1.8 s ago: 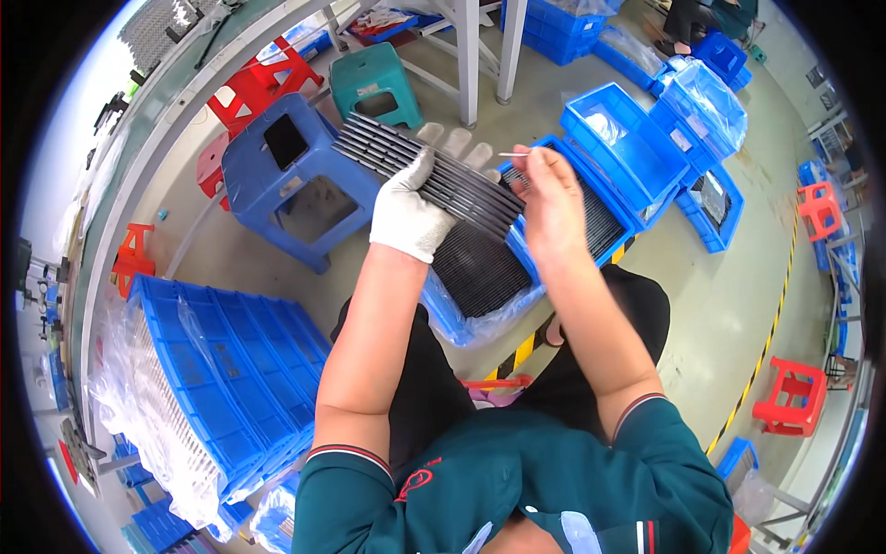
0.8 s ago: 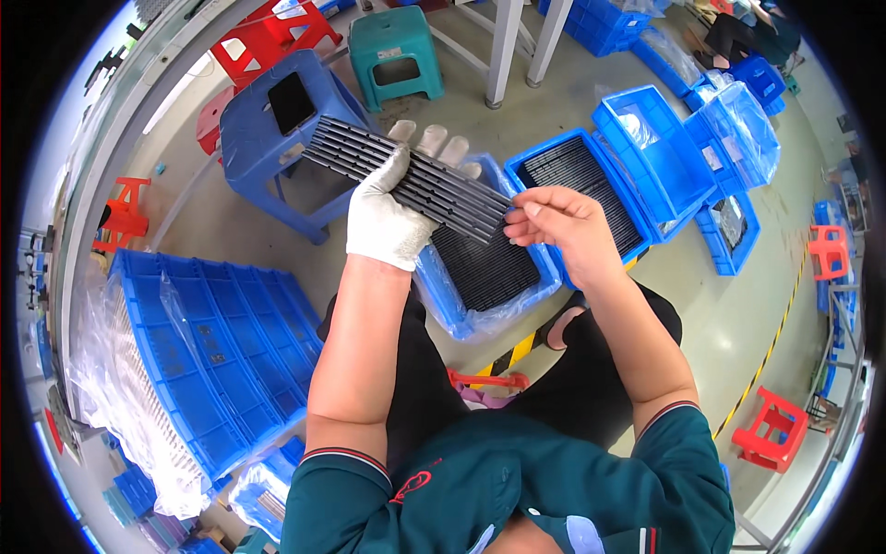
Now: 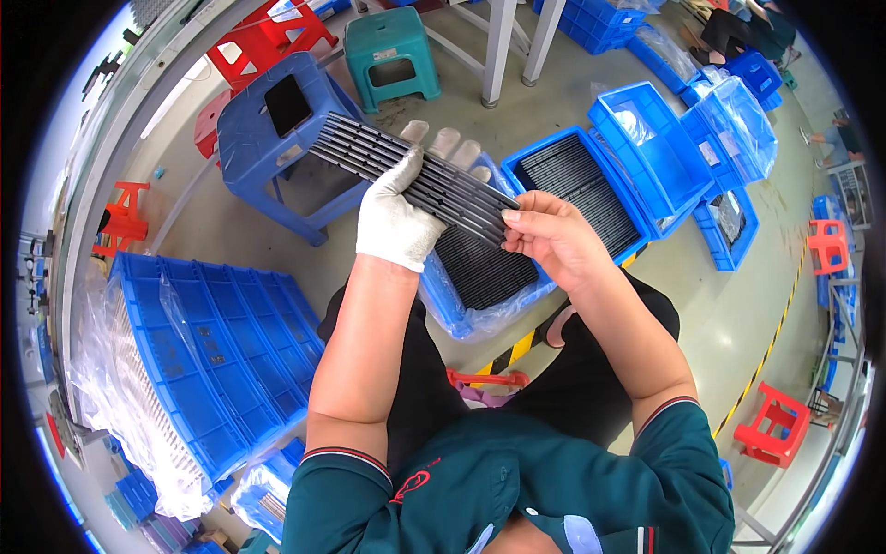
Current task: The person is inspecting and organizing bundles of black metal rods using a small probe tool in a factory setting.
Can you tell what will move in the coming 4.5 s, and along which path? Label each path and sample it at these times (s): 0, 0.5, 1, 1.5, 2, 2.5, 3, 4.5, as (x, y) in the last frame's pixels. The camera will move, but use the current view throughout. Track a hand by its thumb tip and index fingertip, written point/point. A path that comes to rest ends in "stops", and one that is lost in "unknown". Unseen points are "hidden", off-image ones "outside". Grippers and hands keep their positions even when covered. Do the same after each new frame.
bundle of black metal rods: (419, 179) (400, 173) (412, 174) (415, 175) (419, 179) (413, 179) (419, 180) (413, 173)
small metal probe tool: (530, 184) (537, 171) (524, 200) (499, 211) (497, 212) (498, 207) (498, 209) (490, 213)
left hand: (409, 150)/(418, 128) (391, 148)/(398, 125) (409, 150)/(417, 130) (419, 155)/(428, 141) stops
right hand: (510, 210)/(513, 208) (561, 179)/(545, 165) (536, 196)/(528, 186) (509, 214)/(510, 203) (504, 211)/(510, 206) (505, 208)/(507, 202) (507, 207)/(511, 201) (497, 216)/(503, 209)

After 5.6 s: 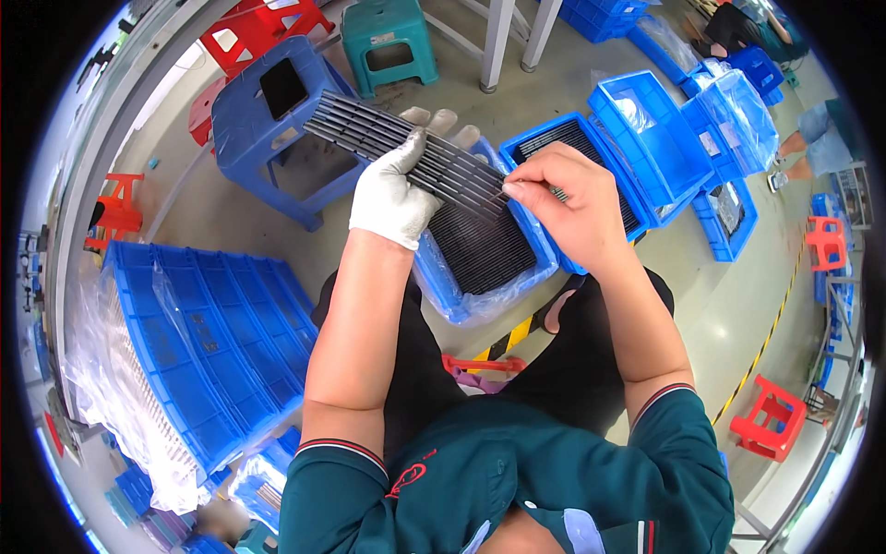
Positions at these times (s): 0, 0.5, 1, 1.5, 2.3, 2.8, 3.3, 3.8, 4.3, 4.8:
bundle of black metal rods: (411, 150) (409, 150) (414, 152) (405, 156) (418, 159) (427, 199) (455, 237) hidden hidden hidden
small metal probe tool: (504, 191) (499, 194) (485, 209) (480, 210) (476, 215) (560, 168) (626, 215) (624, 212) (613, 211) (608, 214)
left hand: (416, 129)/(422, 114) (411, 130)/(420, 112) (418, 132)/(425, 113) (410, 135)/(415, 123) (419, 140)/(425, 129) (438, 184)/(442, 184) (461, 259)/(460, 261) (457, 196)/(451, 195) (460, 202)/(457, 187) (453, 201)/(457, 187)
right hand: (514, 190)/(517, 184) (507, 194)/(508, 186) (499, 210)/(504, 204) (490, 214)/(496, 206) (485, 216)/(489, 210) (571, 165)/(572, 160) (635, 215)/(641, 204) (626, 226)/(635, 201) (615, 225)/(622, 201) (610, 227)/(618, 203)

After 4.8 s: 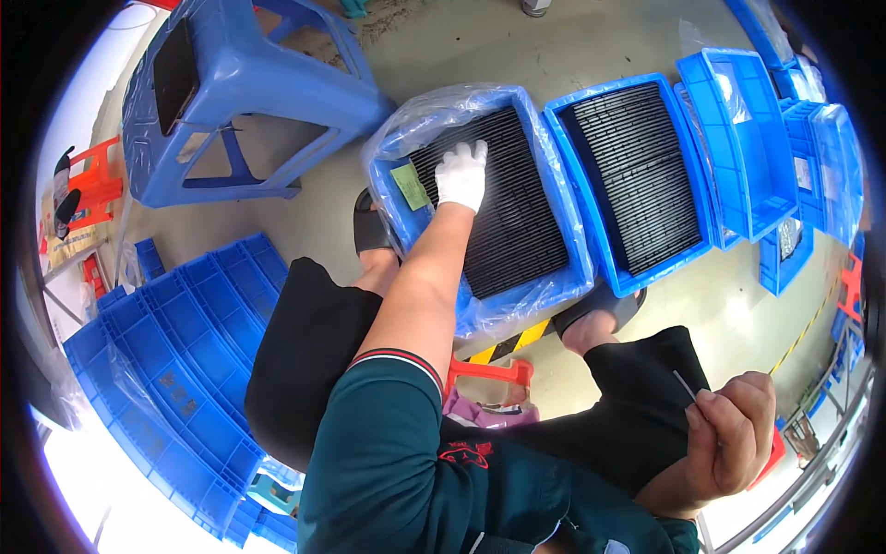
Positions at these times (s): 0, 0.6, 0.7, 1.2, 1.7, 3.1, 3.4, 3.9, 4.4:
small metal probe tool: (688, 389) (680, 392) (678, 392) (670, 408) (667, 457) hidden hidden hidden (701, 413)
bundle of black metal rods: hidden hidden hidden hidden hidden (627, 134) (628, 160) (654, 283) (591, 429)
left hand: (472, 162)/(479, 142) (472, 167)/(478, 148) (466, 164)/(467, 148) (428, 151)/(423, 153) (505, 133)/(487, 112) (619, 131)/(612, 124) (633, 164)/(634, 167) (667, 291)/(685, 249) (602, 430)/(656, 379)
right hand: (680, 406)/(710, 393) (670, 410)/(700, 396) (671, 410)/(699, 397) (665, 420)/(692, 415) (661, 462)/(684, 462) (681, 473)/(700, 453) (674, 484)/(690, 467) (641, 462)/(658, 461) (715, 427)/(719, 411)

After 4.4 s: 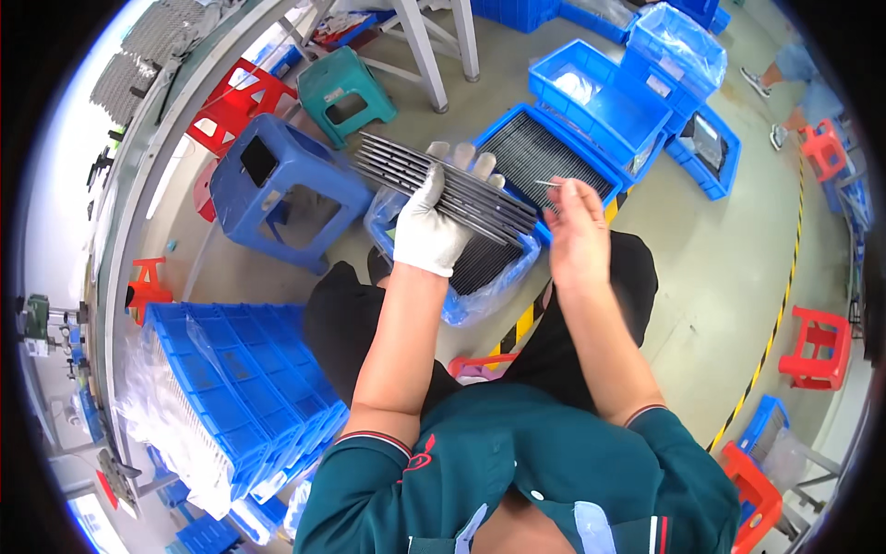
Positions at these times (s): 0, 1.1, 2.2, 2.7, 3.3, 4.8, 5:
small metal probe tool: (550, 184) (439, 178) hidden (438, 177) hidden hidden hidden
bundle of black metal rods: (448, 188) (349, 178) (348, 181) (342, 181) (342, 180) (360, 176) (355, 174)
left hand: (432, 167)/(443, 147) (337, 165)/(342, 145) (344, 169)/(349, 145) (335, 167)/(340, 144) (335, 165)/(336, 147) (344, 159)/(345, 142) (336, 157)/(340, 142)
right hand: (570, 185)/(568, 179) (440, 165)/(436, 173) (424, 198)/(434, 196) (442, 176)/(435, 171) (428, 190)/(431, 202) (388, 229)/(396, 243) (388, 235)/(393, 246)

